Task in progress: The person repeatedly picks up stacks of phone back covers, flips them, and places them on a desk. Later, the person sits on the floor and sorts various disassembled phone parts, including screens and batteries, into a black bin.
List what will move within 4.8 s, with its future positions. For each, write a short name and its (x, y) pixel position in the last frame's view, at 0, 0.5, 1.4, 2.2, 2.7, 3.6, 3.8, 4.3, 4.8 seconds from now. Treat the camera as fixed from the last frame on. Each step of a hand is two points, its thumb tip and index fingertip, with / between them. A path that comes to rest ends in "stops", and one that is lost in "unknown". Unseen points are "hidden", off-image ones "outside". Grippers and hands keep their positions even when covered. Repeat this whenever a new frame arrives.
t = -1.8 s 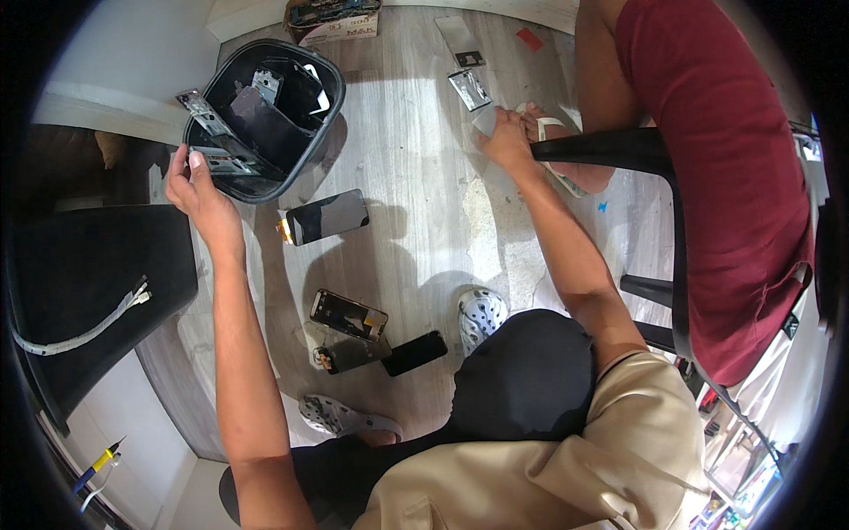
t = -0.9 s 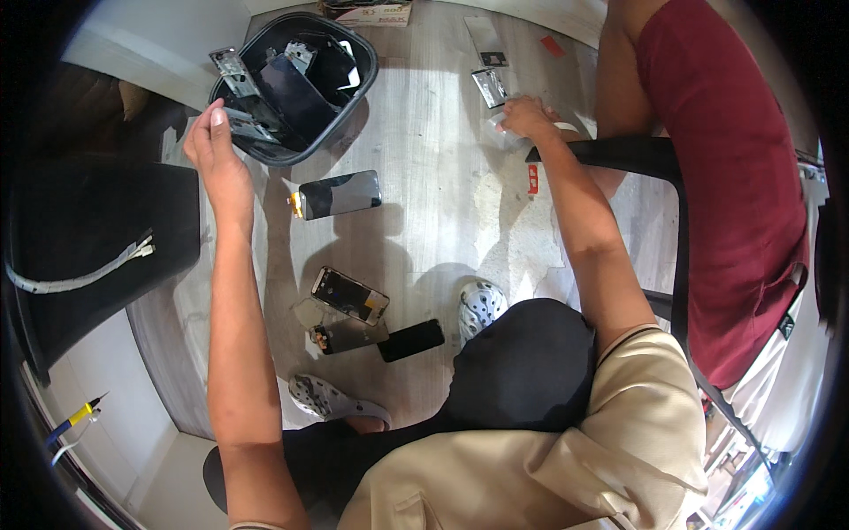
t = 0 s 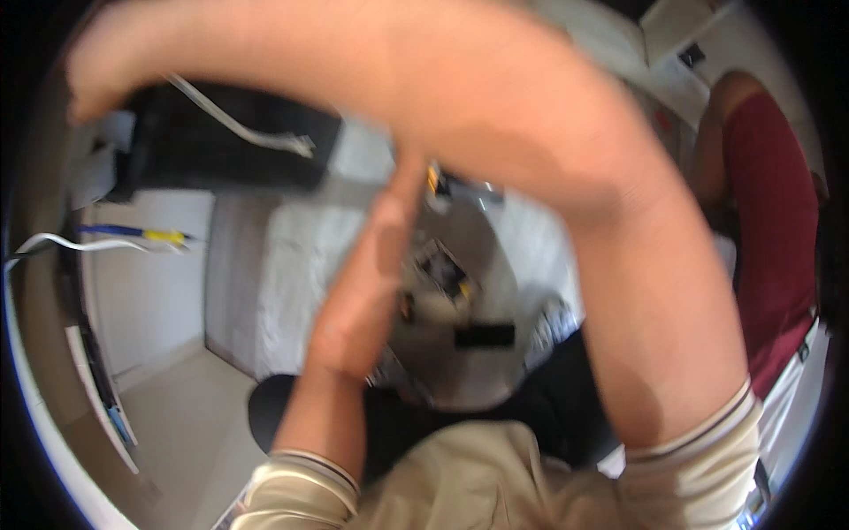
black phone screen with orange flex cable: (464, 187) (455, 179) (451, 260) (481, 37) (482, 85) stops
phone frame with yellow sticker: (446, 274) (448, 273) (427, 270) (432, 22) hidden hidden hidden hidden hidden
gray reflective phone screen: (427, 311) (427, 311) (427, 311) (446, 330) (467, 161) (483, 119) (486, 110) hidden hidden
plain black phone screen: (484, 335) (484, 335) (484, 335) (484, 335) (484, 335) (492, 348) (487, 345) (486, 95) hidden
left hand: (442, 87)/(420, 72) (413, 258)/(424, 237) (437, 247)/(444, 244) (427, 326)/(429, 311) (431, 163)/(442, 150) (472, 349)/(474, 330) (477, 345)/(479, 334) (453, 86)/(443, 59) (399, 103)/(377, 98)
right hand: (88, 132)/(107, 95) (464, 198)/(471, 162) (459, 274)/(453, 263) (476, 54)/(474, 35) (507, 75)/(501, 66) unknown

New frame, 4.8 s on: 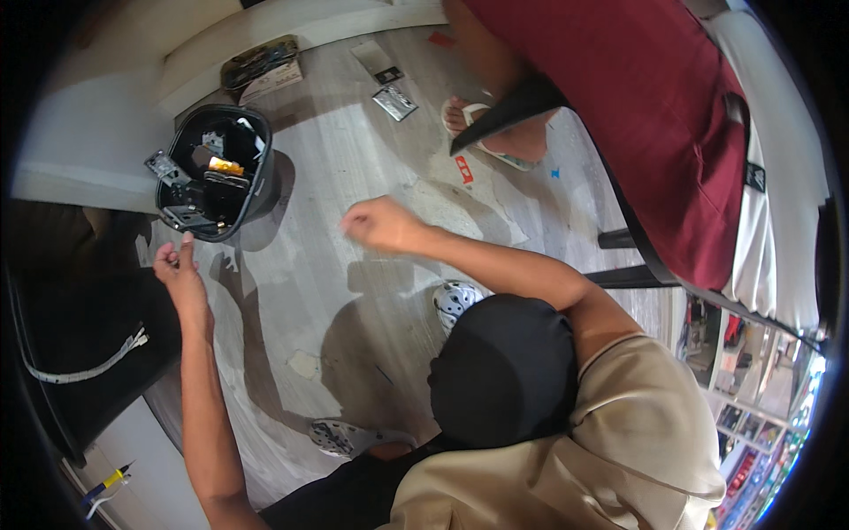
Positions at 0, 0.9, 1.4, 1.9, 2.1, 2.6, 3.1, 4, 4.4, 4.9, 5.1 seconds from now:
small black bin of phone parts: (216, 172) (216, 172) (216, 172) (216, 172) (217, 172) (172, 119) (157, 98) hidden hidden hidden hidden
silver metal phone plate: (394, 102) (377, 71) (337, 61) hidden hidden hidden hidden hidden hidden hidden hidden
glossy phone back cover: (377, 61) (377, 61) (327, 50) (228, 178) (228, 178) hidden hidden hidden hidden hidden hidden
left hand: (185, 236)/(172, 241) (229, 314)/(224, 313) (209, 267)/(215, 266) (205, 246)/(218, 246) (228, 221)/(238, 225) (167, 163)/(163, 155) (184, 221)/(231, 222) unknown
right hand: (345, 222)/(343, 218) (372, 81)/(398, 70) (339, 56)/(342, 63) (177, 138)/(191, 113) (249, 106)/(272, 105) (205, 125)/(207, 134) (232, 136)/(225, 189) (697, 456)/(680, 462) (657, 496)/(640, 507) (737, 460)/(728, 462) (761, 422)/(752, 424)

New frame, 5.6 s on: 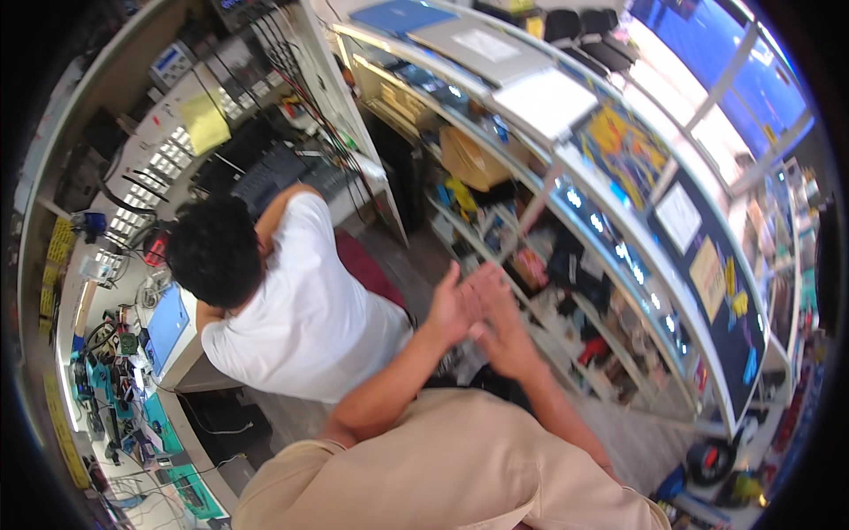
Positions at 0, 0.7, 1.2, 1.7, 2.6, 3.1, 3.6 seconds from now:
dark spray bottle: hidden (342, 82) (354, 58) (395, 318) outside outside (410, 488)
left hand: (455, 260)/(494, 264) (410, 375)/(429, 383) (433, 407)/(435, 402) (353, 464)/(352, 438) outside outside outside
right hand: (472, 334)/(485, 290) (346, 88)/(342, 74) (339, 63)/(343, 59) (372, 330)/(353, 330) outside outside (419, 520)/(417, 506)

